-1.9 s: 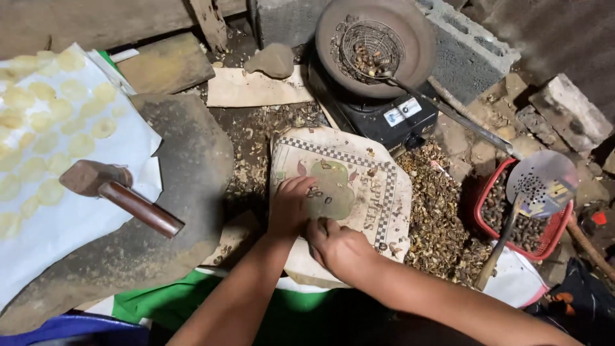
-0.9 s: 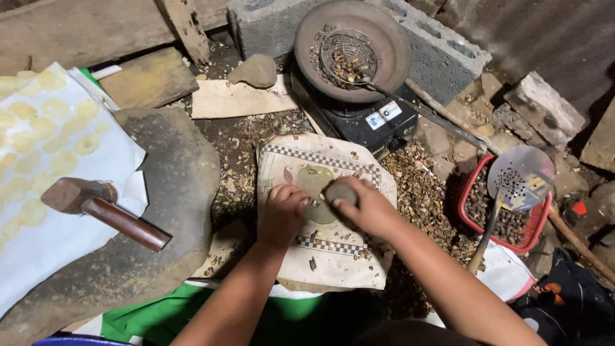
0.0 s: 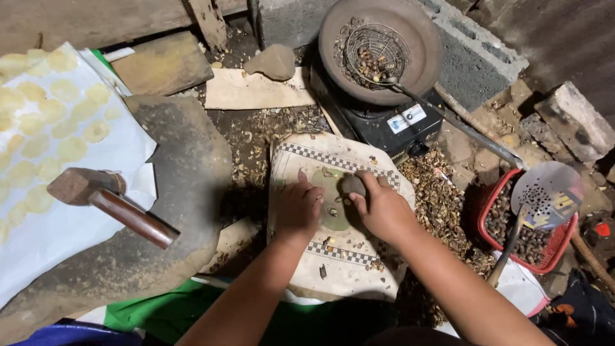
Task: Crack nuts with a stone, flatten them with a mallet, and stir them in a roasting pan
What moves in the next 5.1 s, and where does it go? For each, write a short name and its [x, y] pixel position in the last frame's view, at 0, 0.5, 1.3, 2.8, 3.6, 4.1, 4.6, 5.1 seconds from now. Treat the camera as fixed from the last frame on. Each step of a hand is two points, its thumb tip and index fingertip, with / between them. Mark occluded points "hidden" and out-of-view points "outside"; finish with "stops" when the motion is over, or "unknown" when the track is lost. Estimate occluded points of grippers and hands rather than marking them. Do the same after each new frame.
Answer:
round grey stone: [353, 186] [336, 196] [333, 201] [321, 190] [323, 189] [316, 195] [326, 199] [319, 191]
left hand: [321, 198]/[320, 191] [318, 199]/[315, 197] [316, 205]/[313, 202] [306, 203]/[304, 195] [307, 201]/[305, 197] [296, 195]/[299, 204] [310, 203]/[304, 198] [291, 200]/[297, 204]
right hand: [353, 198]/[355, 177] [341, 206]/[338, 183] [336, 214]/[332, 192] [325, 205]/[323, 182] [327, 207]/[328, 187] [318, 211]/[316, 185] [325, 215]/[324, 191] [319, 204]/[323, 184]

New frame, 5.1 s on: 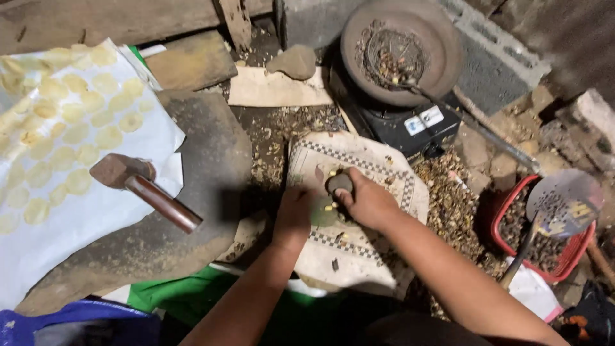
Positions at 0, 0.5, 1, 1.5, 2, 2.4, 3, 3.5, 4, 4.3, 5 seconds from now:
round grey stone: [339, 185] [336, 188] [316, 186] [330, 179] [366, 166] [374, 169] stops
left hand: [313, 191]/[318, 195] [312, 198]/[314, 179] [310, 205]/[303, 177] [312, 208]/[314, 178] [311, 208]/[315, 180] [314, 203]/[320, 182] [349, 210]/[345, 210] [347, 217]/[346, 215] [335, 207]/[332, 210] [354, 238]/[354, 239] [338, 205]/[335, 204]
right hand: [340, 195]/[345, 177] [338, 201]/[341, 180] [321, 195]/[325, 173] [332, 186]/[336, 171] [356, 194]/[353, 174] [341, 207]/[343, 199] [389, 209]/[386, 208] [371, 218]/[370, 215] [375, 227]/[378, 224] [378, 226]/[377, 222] [383, 202]/[383, 199]

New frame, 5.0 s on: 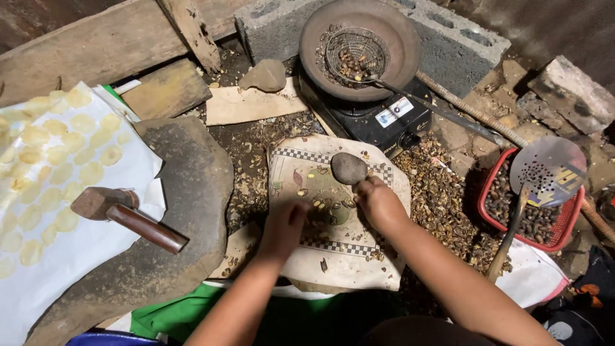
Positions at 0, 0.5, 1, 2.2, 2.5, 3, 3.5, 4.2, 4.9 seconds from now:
mallet with brown handle: [121, 213] [121, 213] [121, 213] [121, 213] [121, 213] [121, 213] [113, 210] [65, 138] [96, 178]
handful of shelled yellow nut kernels: [318, 204] [291, 197] hidden [291, 220] [298, 219] [53, 165] [51, 210] [50, 244] [50, 244]
left hand: [309, 209]/[308, 208] [286, 191]/[302, 192] [294, 198]/[294, 194] [293, 196]/[291, 204] [297, 212]/[301, 202] [20, 131]/[49, 144] [40, 231]/[33, 219] [86, 196]/[85, 193] [60, 221]/[61, 211]
right hand: [358, 198]/[358, 195] [305, 196]/[303, 198] [312, 191]/[309, 190] [320, 240]/[317, 227] [329, 206]/[327, 201] [231, 143]/[226, 136] [112, 229]/[127, 210] [58, 175]/[64, 159] [89, 196]/[119, 181]

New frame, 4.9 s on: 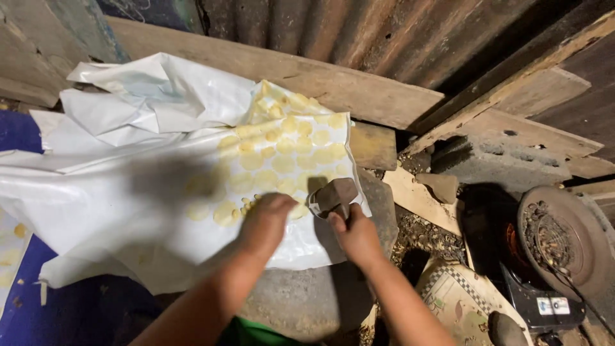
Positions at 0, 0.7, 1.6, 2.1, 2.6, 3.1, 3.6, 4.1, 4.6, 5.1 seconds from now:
mallet with brown handle: [338, 202] [342, 193] [331, 224] [340, 220] [326, 229] [341, 226] [373, 207] [313, 227] [299, 226] [370, 228]
left hand: [286, 209]/[293, 202] [270, 200]/[270, 190] [264, 209]/[266, 200] [296, 234]/[297, 228] [261, 212]/[260, 199] [252, 215]/[257, 208] [286, 224]/[284, 212] [240, 210]/[240, 204] [229, 215]/[230, 205] [274, 230]/[278, 223]
right hand: [332, 216]/[348, 215] [335, 206]/[351, 203] [329, 243]/[344, 234] [337, 241]/[351, 237] [328, 247]/[343, 242] [339, 246]/[354, 241] [353, 234]/[364, 234] [307, 242]/[325, 238] [296, 245]/[315, 236] [344, 256]/[352, 237]

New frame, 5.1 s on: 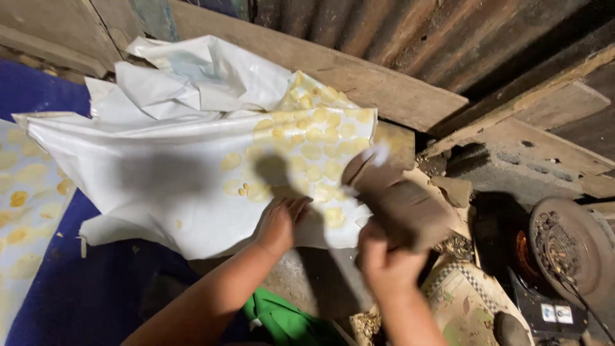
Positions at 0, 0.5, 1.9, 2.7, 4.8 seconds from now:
mallet with brown handle: [397, 207] [337, 196] [432, 222] [333, 229] hidden
long-handled wire strainer: [579, 296] [579, 296] [579, 296] [579, 296] outside
left hand: [297, 209]/[301, 202] [273, 185]/[271, 183] [316, 225]/[316, 214] [278, 219]/[279, 214] unknown
right hand: [369, 231]/[378, 214] [329, 221]/[345, 216] [402, 249]/[406, 240] [329, 246]/[343, 245] outside

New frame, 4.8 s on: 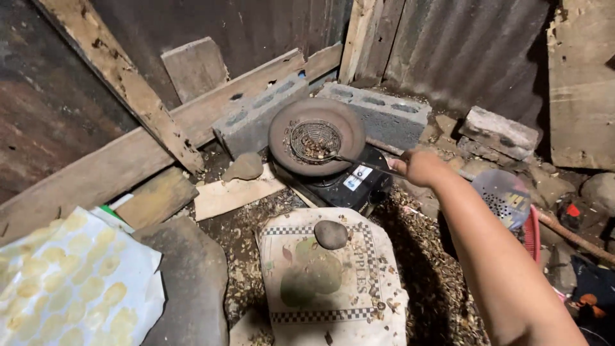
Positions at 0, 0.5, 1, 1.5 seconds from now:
long-handled wire strainer: [354, 161] [350, 157] [368, 163] [368, 163]
right hand: [390, 167]/[404, 164] [399, 172]/[395, 171] [307, 145]/[322, 136] [311, 141]/[312, 143]

